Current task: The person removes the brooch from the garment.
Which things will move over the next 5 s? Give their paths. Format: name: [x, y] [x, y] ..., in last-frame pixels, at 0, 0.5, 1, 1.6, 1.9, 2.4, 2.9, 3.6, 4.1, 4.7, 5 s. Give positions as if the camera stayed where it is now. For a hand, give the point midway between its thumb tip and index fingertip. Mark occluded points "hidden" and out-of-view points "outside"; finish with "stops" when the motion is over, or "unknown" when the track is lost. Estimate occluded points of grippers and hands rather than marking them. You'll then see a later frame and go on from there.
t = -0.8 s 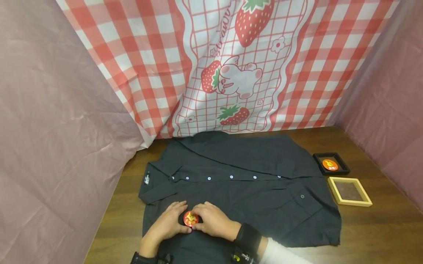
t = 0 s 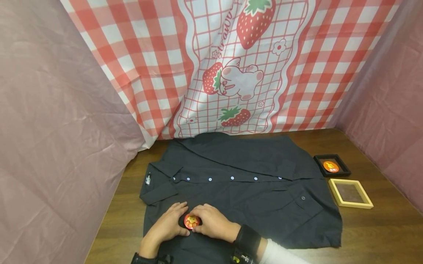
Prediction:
round red and yellow brooch: [192, 221] [194, 220] [196, 220] [198, 218] [199, 216] [200, 217] [201, 216] [202, 214] [202, 213] [204, 211] [204, 209]
left hand: [193, 220] [193, 220] [194, 220] [195, 218] [195, 217] [195, 215] [197, 214] [198, 212] [199, 212] [200, 211] [202, 209]
right hand: [195, 222] [197, 222] [198, 222] [201, 220] [202, 219] [203, 219] [204, 218] [205, 217] [206, 215] [207, 213] [207, 211]

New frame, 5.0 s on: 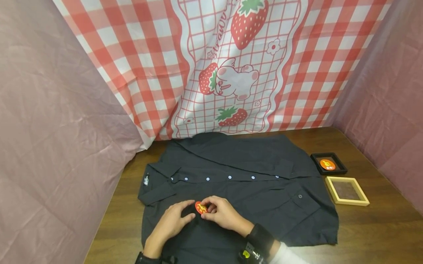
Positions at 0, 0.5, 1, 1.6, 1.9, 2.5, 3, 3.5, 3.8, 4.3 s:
round red and yellow brooch: [202, 208] [201, 207] [201, 206] [200, 202] [200, 201] [201, 200] stops
left hand: [199, 208] [201, 203] [201, 200] [199, 197] [199, 196] [201, 196] stops
right hand: [205, 210] [205, 208] [205, 207] [205, 203] [205, 201] [206, 200] stops

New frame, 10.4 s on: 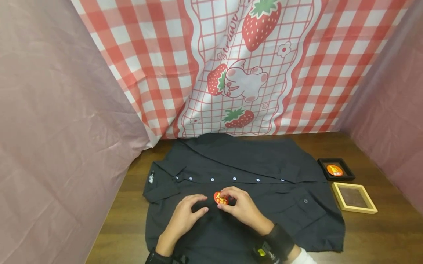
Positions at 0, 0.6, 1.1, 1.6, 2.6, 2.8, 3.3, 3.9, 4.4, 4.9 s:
round red and yellow brooch: [221, 198] [223, 198] [227, 195] [229, 195] [230, 194] [232, 193] [233, 194] [237, 193] [241, 192] [247, 189]
left hand: [211, 202] [209, 201] [210, 201] [210, 202] [207, 205] [206, 207] [204, 212] stops
right hand: [222, 201] [224, 199] [227, 196] [229, 196] [231, 195] [232, 194] [234, 195] [238, 194] [242, 192] [249, 189]

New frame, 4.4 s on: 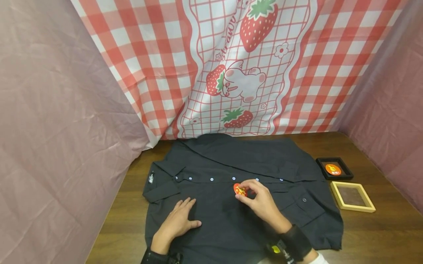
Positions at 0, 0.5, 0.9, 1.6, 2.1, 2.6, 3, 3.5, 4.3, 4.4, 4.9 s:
round red and yellow brooch: [240, 191] [246, 188] [254, 188] [261, 186] [267, 184] [273, 183] [278, 182] [286, 182] [298, 181] [300, 180] [308, 179]
right hand: [241, 191] [247, 188] [255, 189] [262, 187] [268, 185] [273, 184] [279, 183] [287, 183] [299, 181] [300, 181] [308, 179]

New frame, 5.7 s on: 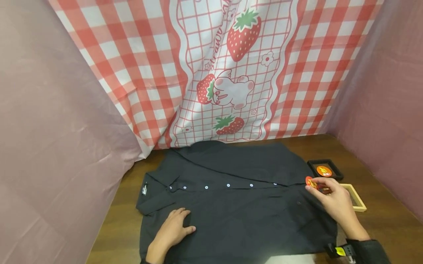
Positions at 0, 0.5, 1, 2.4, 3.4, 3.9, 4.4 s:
round red and yellow brooch: [311, 183] [312, 182] [317, 183] [331, 187] [338, 194] [339, 196] [340, 197]
right hand: [310, 182] [312, 182] [317, 182] [330, 186] [337, 192] [338, 194] [341, 196]

